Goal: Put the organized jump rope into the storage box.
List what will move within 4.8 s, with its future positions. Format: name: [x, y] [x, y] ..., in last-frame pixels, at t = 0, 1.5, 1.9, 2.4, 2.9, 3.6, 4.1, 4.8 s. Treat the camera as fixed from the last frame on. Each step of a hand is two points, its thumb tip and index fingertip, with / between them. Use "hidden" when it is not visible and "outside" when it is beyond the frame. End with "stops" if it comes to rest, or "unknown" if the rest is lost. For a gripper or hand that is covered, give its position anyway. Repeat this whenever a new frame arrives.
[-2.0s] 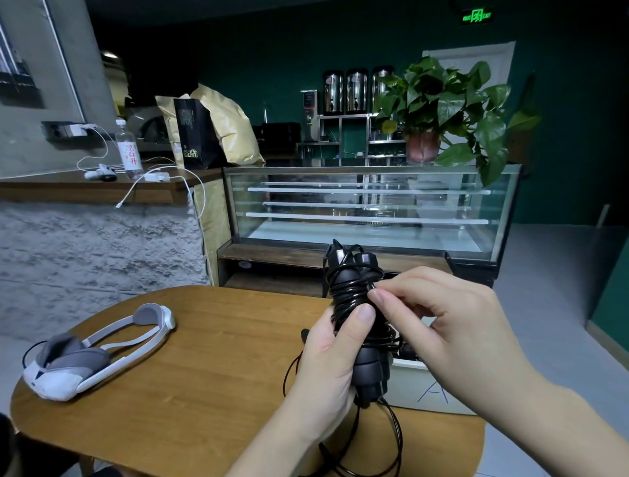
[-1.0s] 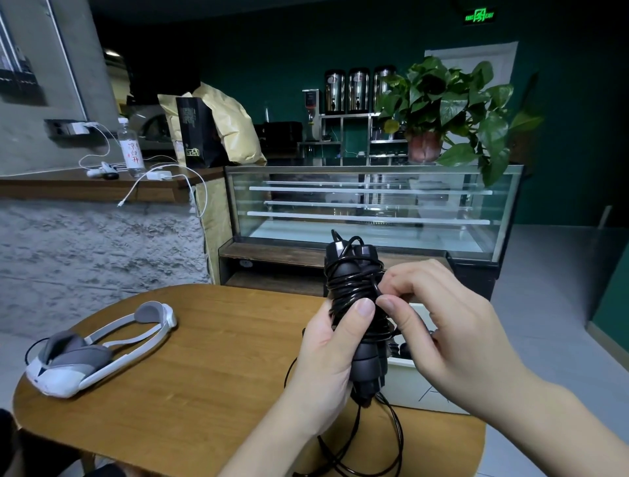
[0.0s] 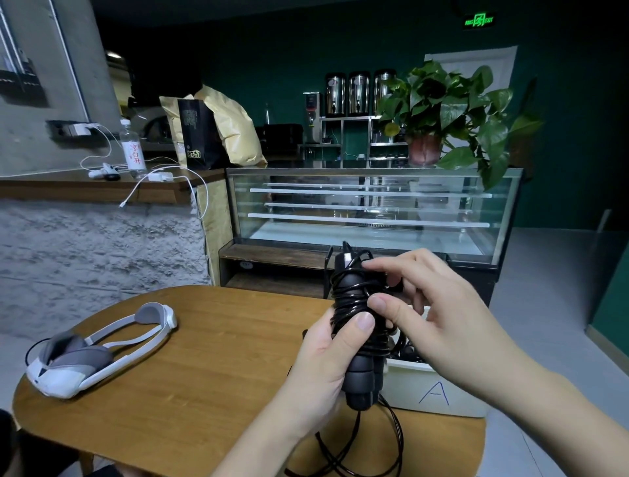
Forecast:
black jump rope with foam handles: [359, 327] [359, 332] [365, 331] [364, 337] [365, 335] [364, 334] [365, 334] [368, 341]
left hand: [367, 312]/[377, 302] [385, 332]/[380, 307] [392, 336]/[382, 289] [386, 324]/[382, 297] [376, 313]/[382, 295] [379, 316]/[376, 291] [379, 317]/[376, 293] [378, 315]/[378, 298]
right hand: [372, 299]/[362, 268] [368, 302]/[385, 301] [368, 304]/[390, 304] [377, 309]/[387, 309] [387, 311]/[386, 313] [387, 299]/[379, 314] [377, 300]/[389, 304] [392, 302]/[406, 300]

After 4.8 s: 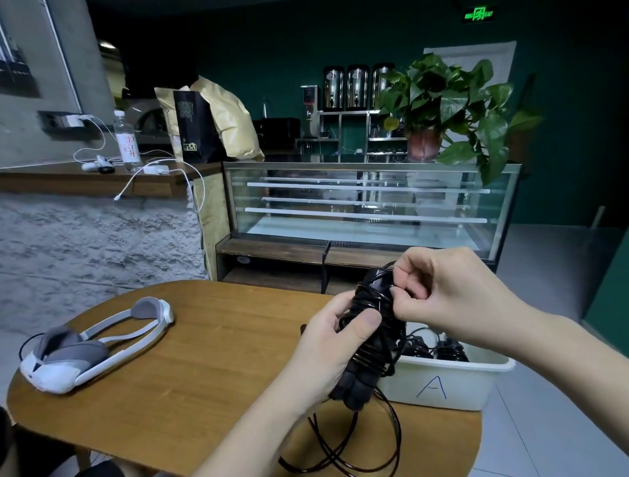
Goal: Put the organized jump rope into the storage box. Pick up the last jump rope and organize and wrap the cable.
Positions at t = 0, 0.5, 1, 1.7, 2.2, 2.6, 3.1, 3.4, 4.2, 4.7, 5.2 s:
black jump rope with foam handles: [370, 335] [375, 346] [376, 346] [438, 321] [465, 367] [466, 371] [463, 363] [447, 359] [465, 344] stops
black jump rope with foam handles: hidden hidden hidden [325, 348] [325, 348] [325, 348] [325, 348] [325, 348] [327, 358] [325, 362] [304, 315]
left hand: [379, 310]/[379, 293] [367, 313]/[384, 314] [372, 315]/[385, 310] [452, 290]/[439, 289] [474, 342]/[461, 328] [480, 352]/[465, 329] [455, 340]/[454, 314] [397, 296]/[397, 286] [328, 374]/[308, 367] [304, 361]/[296, 354] [292, 305]/[310, 315]
right hand: [394, 296]/[409, 294] [404, 291]/[417, 295] [404, 277]/[412, 289] [463, 289]/[457, 301] [469, 331]/[458, 339] [481, 329]/[480, 327] [475, 335]/[479, 337] [443, 317]/[447, 326] [328, 374]/[341, 357] [310, 344]/[330, 349] [293, 334]/[301, 330]

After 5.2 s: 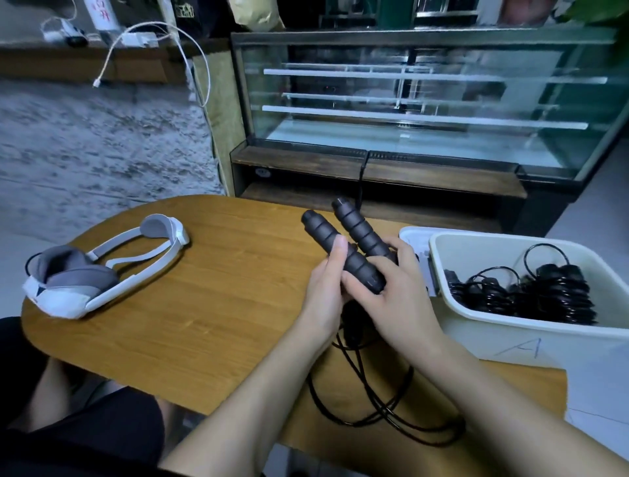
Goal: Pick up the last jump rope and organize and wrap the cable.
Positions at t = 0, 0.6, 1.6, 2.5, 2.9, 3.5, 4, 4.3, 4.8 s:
black jump rope with foam handles: [354, 248] [479, 255] [521, 287] [497, 294] [479, 272] [459, 335] [458, 250] [474, 246] [472, 246]
left hand: [346, 237]/[366, 250] [627, 224]/[596, 207] outside/[503, 159] [561, 355]/[529, 356] [518, 296]/[498, 283] [401, 342]/[433, 317] [451, 289]/[472, 212] [488, 291]/[483, 215] [465, 280]/[481, 210]
right hand: [345, 277]/[354, 270] [504, 385]/[538, 322] [617, 432]/[608, 351] outside [553, 318]/[545, 322] outside outside [602, 300]/outside [619, 300]/outside

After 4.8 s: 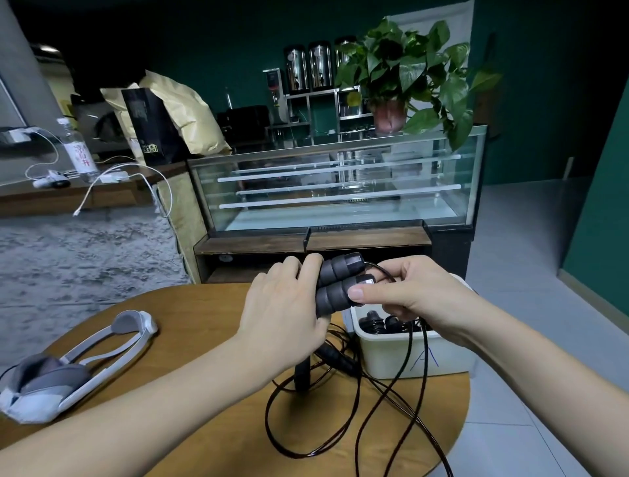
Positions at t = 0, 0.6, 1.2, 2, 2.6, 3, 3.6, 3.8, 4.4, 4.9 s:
black jump rope with foam handles: [328, 287] [331, 298] [335, 288] [344, 324] [345, 276] [344, 281] [355, 317] [358, 312] [344, 261] [354, 325]
left hand: [319, 307]/[317, 267] [335, 320]/[324, 285] [330, 300]/[318, 288] [310, 339]/[318, 309] [303, 299]/[339, 228] [317, 277]/[356, 227] [326, 303]/[339, 276] [332, 305]/[353, 260] [308, 283]/[325, 225] [314, 319]/[339, 278]
right hand: [350, 298]/[369, 295] [355, 302]/[395, 301] [374, 289]/[372, 298] [368, 287]/[364, 285] [352, 311]/[350, 339] [346, 303]/[363, 328] [361, 279]/[359, 275] [364, 278]/[358, 279] [342, 302]/[344, 319] [337, 305]/[341, 288]

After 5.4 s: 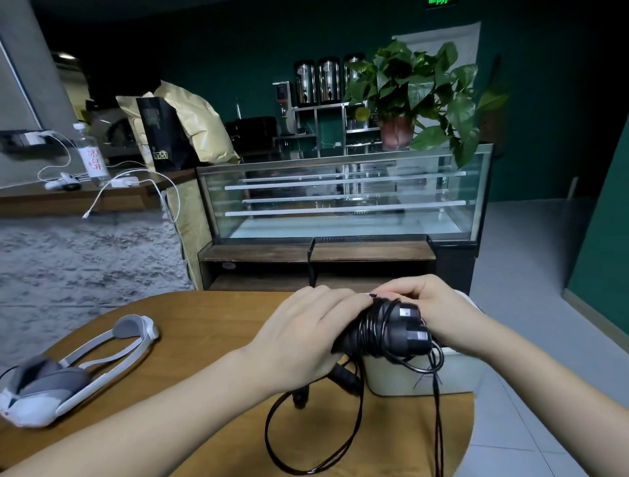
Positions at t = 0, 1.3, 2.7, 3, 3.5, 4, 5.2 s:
black jump rope with foam handles: [378, 329] [389, 339] [403, 326] [405, 317] [391, 244] [382, 293] [369, 266]
left hand: [342, 333]/[366, 296] [356, 315]/[375, 289] [359, 313]/[376, 303] [365, 314]/[370, 287] [373, 271]/[362, 230] [372, 299]/[362, 276] [356, 267]/[344, 248]
right hand: [377, 306]/[371, 309] [377, 295]/[375, 292] [389, 281]/[377, 280] [396, 314]/[387, 305] [381, 287]/[393, 310] [382, 302]/[381, 304] [374, 311]/[375, 318]

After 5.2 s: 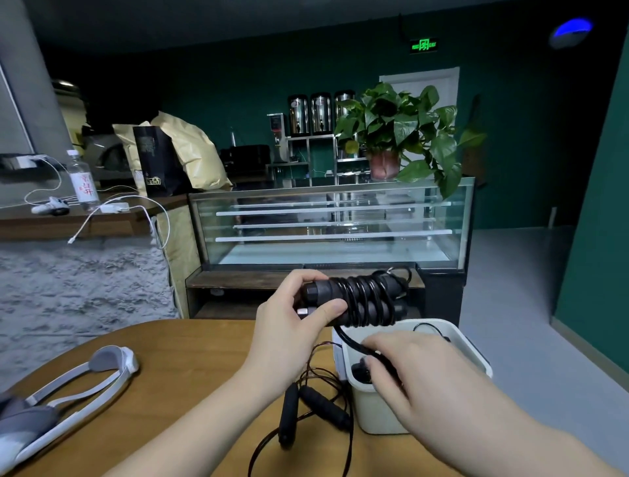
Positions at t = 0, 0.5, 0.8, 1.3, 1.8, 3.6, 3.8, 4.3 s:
black jump rope with foam handles: [356, 301] [385, 365] [406, 352] [376, 269] [374, 301] [396, 331] [411, 346] [402, 347]
left hand: [343, 301]/[332, 282] [351, 343]/[364, 320] [352, 310]/[363, 295] [341, 261]/[328, 265] [342, 292]/[330, 290] [348, 301]/[349, 315] [364, 306]/[366, 326] [350, 309]/[344, 305]
right hand: [361, 349]/[362, 356] [368, 311]/[364, 315] [365, 290]/[367, 298] [358, 322]/[380, 344] [374, 337]/[367, 342] [341, 260]/[337, 246] [374, 240]/[364, 218] [369, 296]/[363, 303]

